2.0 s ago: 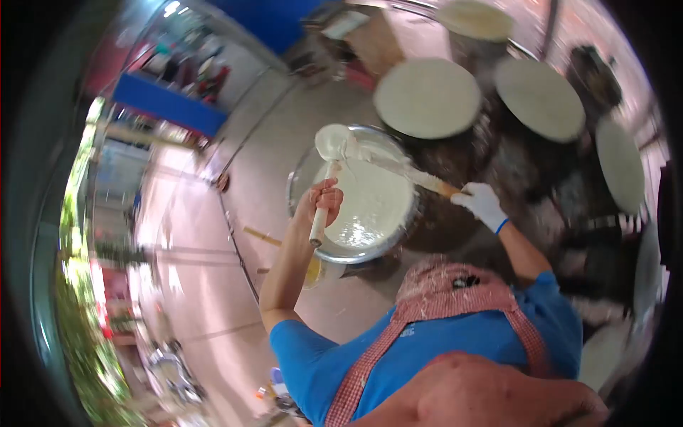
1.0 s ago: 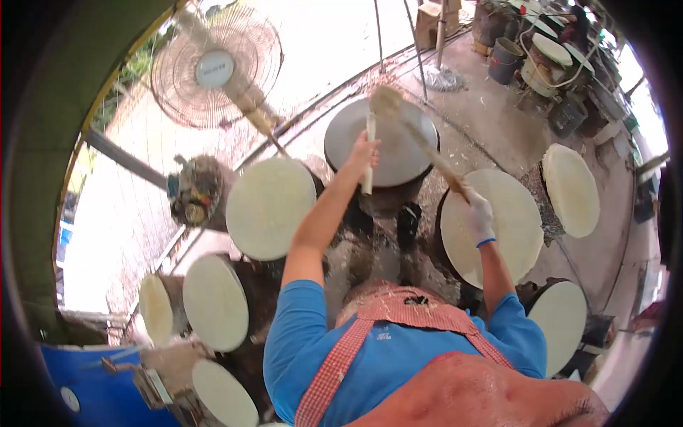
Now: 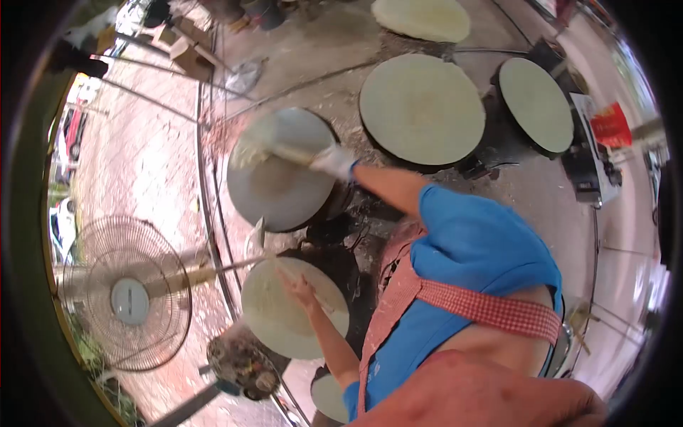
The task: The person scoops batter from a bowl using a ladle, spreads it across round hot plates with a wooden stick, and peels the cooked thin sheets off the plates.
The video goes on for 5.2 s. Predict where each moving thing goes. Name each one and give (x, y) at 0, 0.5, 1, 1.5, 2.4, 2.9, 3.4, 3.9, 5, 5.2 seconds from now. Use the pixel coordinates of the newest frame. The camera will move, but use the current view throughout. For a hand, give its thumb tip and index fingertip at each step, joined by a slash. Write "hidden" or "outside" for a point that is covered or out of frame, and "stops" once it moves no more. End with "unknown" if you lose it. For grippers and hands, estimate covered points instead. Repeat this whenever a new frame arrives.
metal ladle with pale handle: (272, 259) (271, 257) (273, 256) (302, 294) (332, 321) (337, 332) (345, 354) (351, 334) (350, 315) (347, 318)
long flat wooden spreading stick: (290, 154) (270, 176) (264, 133) (257, 174) (271, 196) (343, 193) (326, 225) (340, 182) (301, 151) (316, 147)
left hand: (302, 275)/(279, 269) (301, 272)/(277, 268) (300, 270)/(276, 267) (331, 296)/(309, 302) (357, 316)/(340, 325) (358, 339)/(340, 334) (368, 369)/(353, 351) (372, 350)/(358, 335) (368, 325)/(373, 331) (362, 328)/(361, 328)
right hand: (320, 166)/(316, 160) (307, 161)/(303, 161) (296, 131)/(294, 134) (293, 141)/(292, 145) (297, 144)/(295, 149) (390, 202)/(385, 197) (362, 224)/(360, 215) (372, 192)/(369, 186) (320, 153)/(321, 151) (340, 162)/(337, 162)

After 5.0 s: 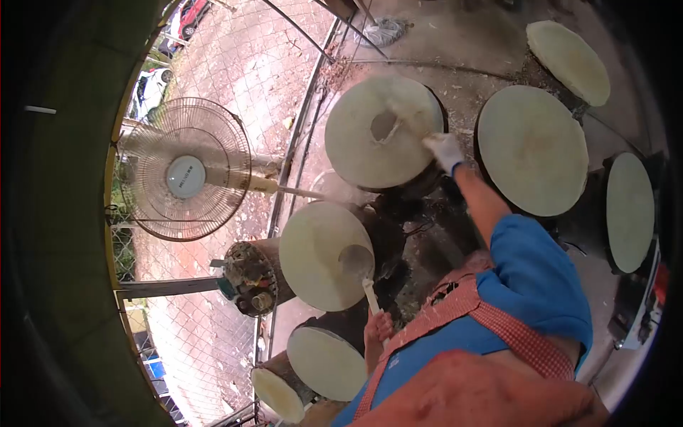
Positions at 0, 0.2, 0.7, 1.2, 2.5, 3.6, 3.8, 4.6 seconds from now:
metal ladle with pale handle: (369, 291) (365, 292) (363, 292) (355, 202) (494, 305) (459, 332) (478, 313) (501, 271)
long flat wooden spreading stick: (411, 126) (426, 130) (422, 103) (435, 134) (599, 223) (571, 60) (556, 30) (617, 79)
thin round pancake sheet: (531, 151) (531, 151) (531, 151) (531, 151) (531, 151) (530, 107) (531, 45) (573, 63)
left hand: (378, 310)/(378, 317) (371, 309)/(371, 308) (364, 300)/(365, 314) (361, 203)/(360, 211) (488, 309)/(498, 309) (460, 337)/(464, 332) (478, 322)/(482, 313) (499, 281)/(507, 269)
right hand: (426, 137)/(428, 136) (440, 155)/(438, 154) (449, 128)/(451, 122) (468, 156)/(469, 152) (608, 276)/(614, 268) (572, 94)/(570, 90) (580, 23)/(580, 27) (609, 98)/(610, 108)

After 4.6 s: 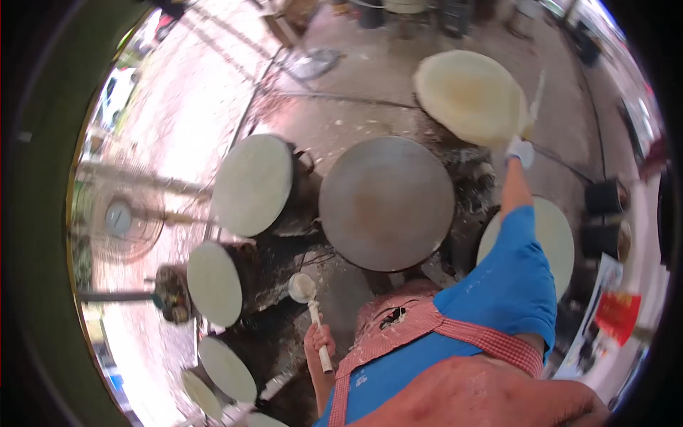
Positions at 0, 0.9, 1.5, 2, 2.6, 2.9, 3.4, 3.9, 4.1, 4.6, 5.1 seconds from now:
metal ladle with pale handle: (315, 316) outside outside outside (332, 405) (372, 307) (356, 190) (323, 236) (314, 266) (315, 265) (306, 293)
long flat wooden spreading stick: (533, 109) outside outside outside (380, 379) (484, 277) (439, 223) (386, 203) (438, 202) (381, 227) (425, 177)
left hand: (314, 324)/(321, 316) outside outside outside (328, 405)/(333, 409) (369, 315)/(380, 309) (363, 208)/(353, 185) (327, 248)/(315, 226) (320, 285)/(309, 263) (318, 289)/(309, 267) (321, 313)/(304, 294)
right hand: (515, 133)/(519, 143) outside outside outside (423, 378)/(424, 365) (504, 317)/(509, 306) (462, 268)/(464, 253) (407, 236)/(409, 229) (433, 236)/(432, 227) (413, 255)/(410, 250) (444, 214)/(441, 213)

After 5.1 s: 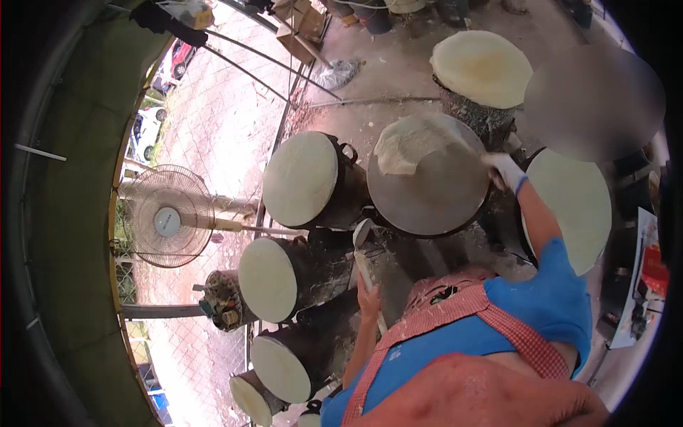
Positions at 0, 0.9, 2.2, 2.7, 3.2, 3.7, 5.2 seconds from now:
metal ladle with pale handle: (362, 267) (368, 306) (363, 323) (362, 338) (370, 345) (375, 332) (368, 330)
long flat wooden spreading stick: (457, 139) (405, 166) (511, 215) (459, 237) (431, 245) (482, 211) (445, 215)
left hand: (378, 286)/(360, 269) (385, 316)/(367, 309) (372, 336)/(362, 325) (363, 351)/(363, 340) (371, 355)/(369, 362) (379, 342)/(376, 346) (369, 338)/(365, 350)
right hand: (481, 168)/(478, 170) (456, 159)/(453, 161) (541, 260)/(539, 254) (470, 280)/(473, 273) (463, 262)/(468, 256) (491, 241)/(493, 234) (474, 248)/(474, 241)

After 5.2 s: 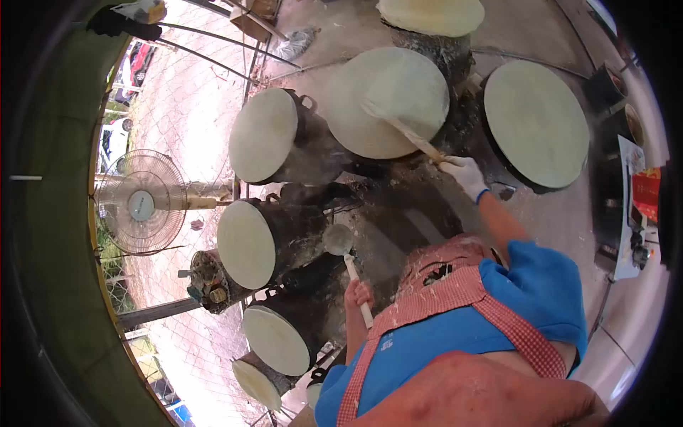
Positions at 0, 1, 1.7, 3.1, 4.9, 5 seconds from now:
metal ladle with pale handle: (351, 269) (366, 157) (340, 261) (416, 376) (385, 395) (390, 393)
long flat wooden spreading stick: (409, 133) (419, 154) (325, 185) (329, 368) (216, 372) (233, 363)
thin round pancake sheet: (314, 395) (314, 395) (314, 395) (314, 395) (251, 391) (257, 387)
left hand: (354, 278)/(353, 292) (377, 163)/(375, 169) (345, 266)/(347, 258) (421, 372)/(426, 371) (392, 393)/(387, 392) (395, 390)/(391, 388)
right hand: (445, 161)/(445, 156) (451, 184)/(453, 178) (379, 196)/(378, 186) (321, 345)/(316, 340) (238, 374)/(238, 370) (245, 367)/(247, 362)

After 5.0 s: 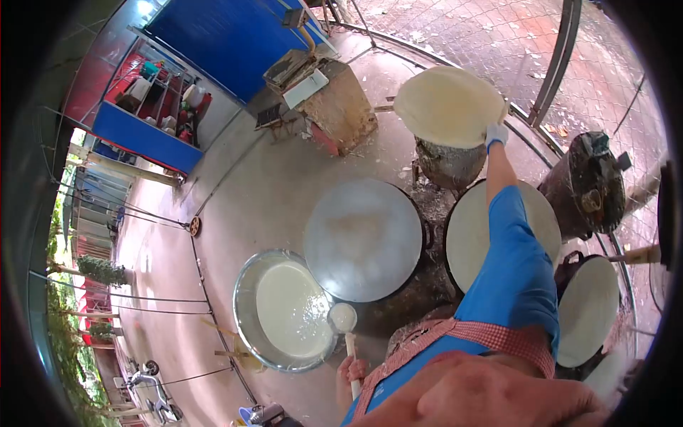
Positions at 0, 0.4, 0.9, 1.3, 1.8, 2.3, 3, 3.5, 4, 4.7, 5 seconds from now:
metal ladle with pale handle: (350, 343) (340, 341) (298, 342) (288, 354) (148, 389) (228, 376) (319, 295) (329, 229) (308, 294) (306, 311) (306, 323)
long flat wooden spreading stick: (505, 107) (469, 107) (305, 309) (310, 344) (184, 331) (281, 353) (439, 290) (404, 221) (389, 239) (404, 231) (387, 238)
left hand: (351, 357)/(355, 351) (340, 353)/(345, 353) (305, 349)/(304, 343) (291, 350)/(289, 358) (153, 394)/(152, 384) (230, 379)/(230, 387) (327, 308)/(326, 305) (336, 253)/(326, 230) (314, 312)/(304, 295) (313, 333)/(298, 317) (318, 344)/(304, 330)
right hand: (489, 120)/(492, 126) (476, 142)/(485, 142) (325, 304)/(328, 295) (330, 352)/(340, 343) (226, 350)/(220, 333) (316, 369)/(323, 360) (464, 340)/(476, 331) (419, 283)/(421, 273) (398, 269)/(401, 261) (406, 261)/(404, 257) (408, 254)/(406, 249)

